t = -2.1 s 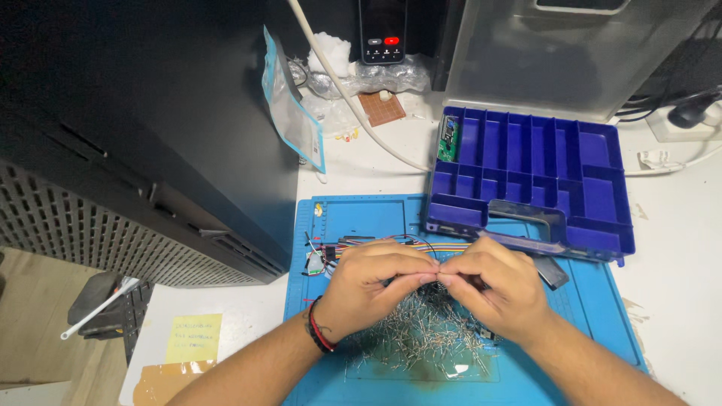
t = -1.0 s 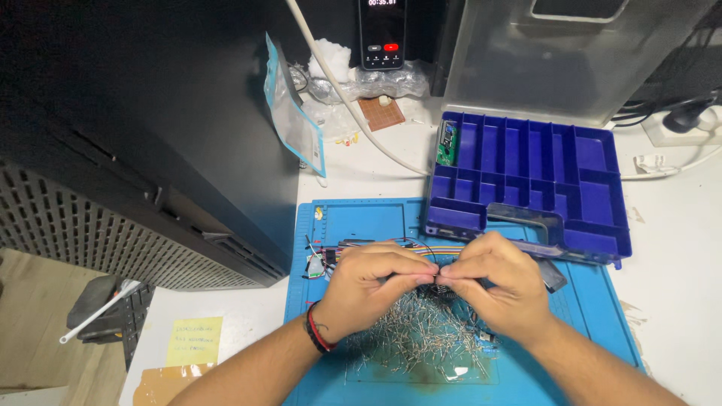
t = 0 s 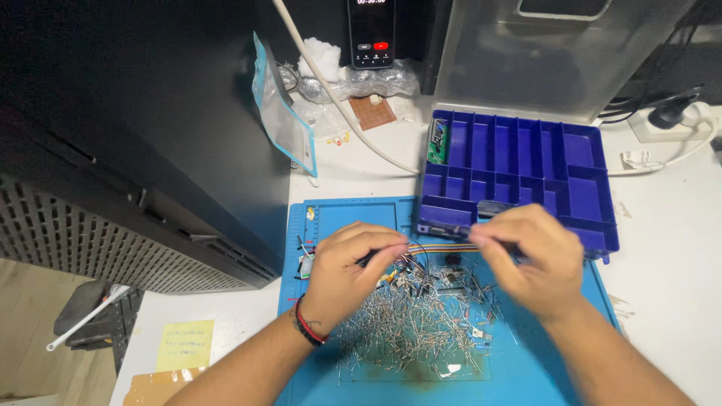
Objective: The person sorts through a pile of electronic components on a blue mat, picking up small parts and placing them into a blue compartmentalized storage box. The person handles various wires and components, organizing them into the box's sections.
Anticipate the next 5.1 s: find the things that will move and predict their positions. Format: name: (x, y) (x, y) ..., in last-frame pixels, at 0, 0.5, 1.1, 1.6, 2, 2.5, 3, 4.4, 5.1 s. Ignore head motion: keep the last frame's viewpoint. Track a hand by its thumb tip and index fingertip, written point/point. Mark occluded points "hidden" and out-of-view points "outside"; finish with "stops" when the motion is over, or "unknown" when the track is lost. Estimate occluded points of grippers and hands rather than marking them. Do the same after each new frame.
small resistor with wire leads: (466, 235) (542, 152) hidden hidden hidden hidden hidden hidden hidden
small blue resistor with wire leads: hidden hidden hidden hidden hidden (415, 298) (424, 269) stops
left hand: (400, 245)/(408, 242) (407, 251)/(409, 248) (396, 240)/(399, 252) (390, 237)/(389, 248) (391, 240)/(388, 253) (400, 247)/(398, 256) (420, 273)/(423, 268) (417, 268)/(416, 268) (418, 271)/(412, 275)
right hand: (475, 233)/(475, 233) (552, 154)/(554, 147) (472, 240)/(487, 240) (416, 313)/(410, 278) (424, 309)/(417, 277) (420, 300)/(420, 298) (427, 277)/(426, 270) (433, 270)/(432, 267) (431, 273)/(431, 271)

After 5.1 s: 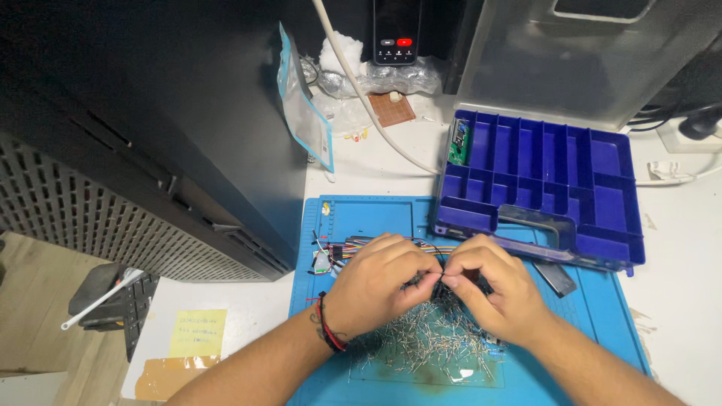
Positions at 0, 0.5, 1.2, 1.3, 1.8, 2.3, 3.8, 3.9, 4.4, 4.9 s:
left hand: (437, 273)/(431, 277) (436, 270)/(434, 272) (437, 274)/(446, 269) (435, 273)/(442, 268) (436, 271)/(446, 268) (438, 272)/(446, 272) (441, 276)/(440, 269) (440, 276)/(439, 270) (440, 276)/(439, 269) (448, 289)/(448, 270)

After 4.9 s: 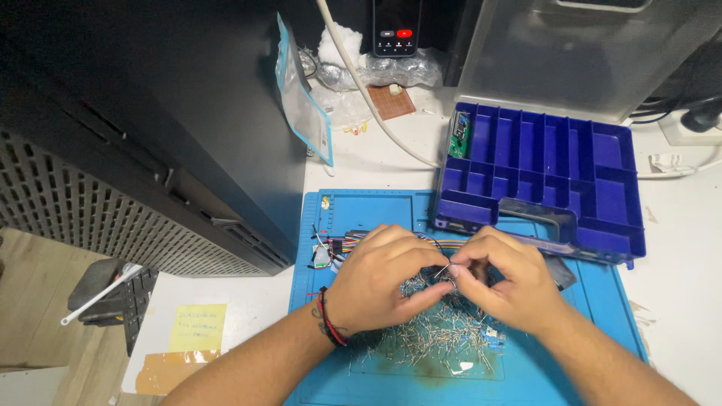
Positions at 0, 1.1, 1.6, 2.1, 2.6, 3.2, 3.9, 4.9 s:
left hand: (448, 284)/(448, 264) (444, 276)/(445, 269) (446, 277)/(448, 274) (444, 272)/(454, 268) (441, 270)/(450, 269) (440, 269)/(449, 270) (440, 266)/(449, 264) (442, 272)/(448, 270)

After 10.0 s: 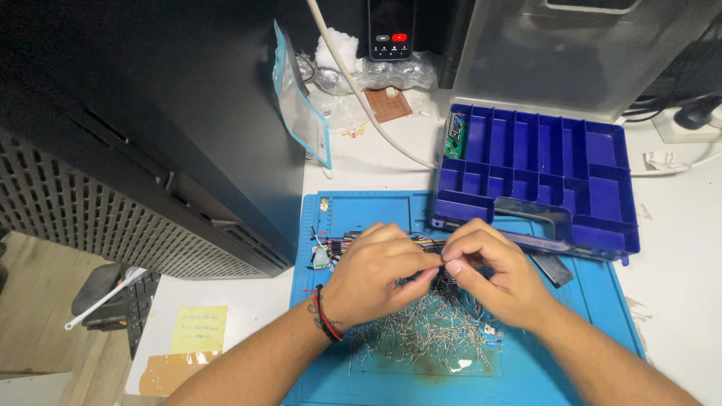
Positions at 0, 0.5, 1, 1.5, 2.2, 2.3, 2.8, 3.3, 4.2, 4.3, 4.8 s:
small blue resistor with wire leads: (443, 263) (446, 264) (448, 262) (450, 262) (447, 262) (445, 257) (445, 245) (487, 213) (546, 163) (546, 163) (561, 156)
left hand: (434, 270)/(443, 263) (434, 272)/(450, 265) (434, 270)/(450, 263) (434, 270)/(448, 263) (435, 269)/(445, 263) (433, 265)/(442, 257) (430, 259)/(443, 254) (427, 250)/(436, 237) (427, 252)/(433, 240) stops
right hand: (449, 263)/(445, 262) (450, 264)/(447, 262) (448, 264)/(447, 260) (456, 258)/(453, 268) (458, 255)/(447, 260) (461, 256)/(446, 249) (435, 281)/(439, 226) (481, 233)/(498, 182) (575, 166)/(569, 145) (569, 168)/(570, 152) (539, 169)/(539, 132)

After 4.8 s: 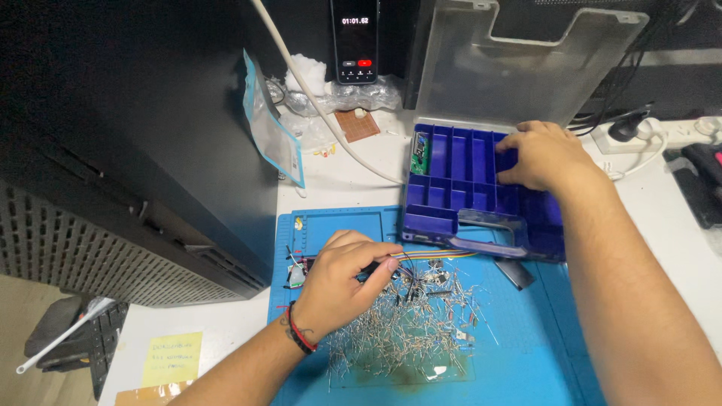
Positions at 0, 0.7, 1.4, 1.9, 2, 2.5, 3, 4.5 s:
small blue resistor with wire leads: (513, 169) (531, 159) hidden hidden hidden hidden hidden hidden
left hand: (394, 263)/(400, 253) (394, 263)/(401, 254) (394, 262)/(399, 252) (390, 257)/(395, 246) (376, 254)/(393, 242) (354, 254)/(381, 247) (357, 252)/(381, 250) (395, 261)/(401, 245)
right hand: (496, 182)/(495, 148) (545, 139)/(540, 147) (504, 182)/(522, 125) (449, 204)/(450, 175) (422, 276)/(415, 256) (383, 346)/(378, 302) (385, 319)/(389, 315) (414, 263)/(414, 256)

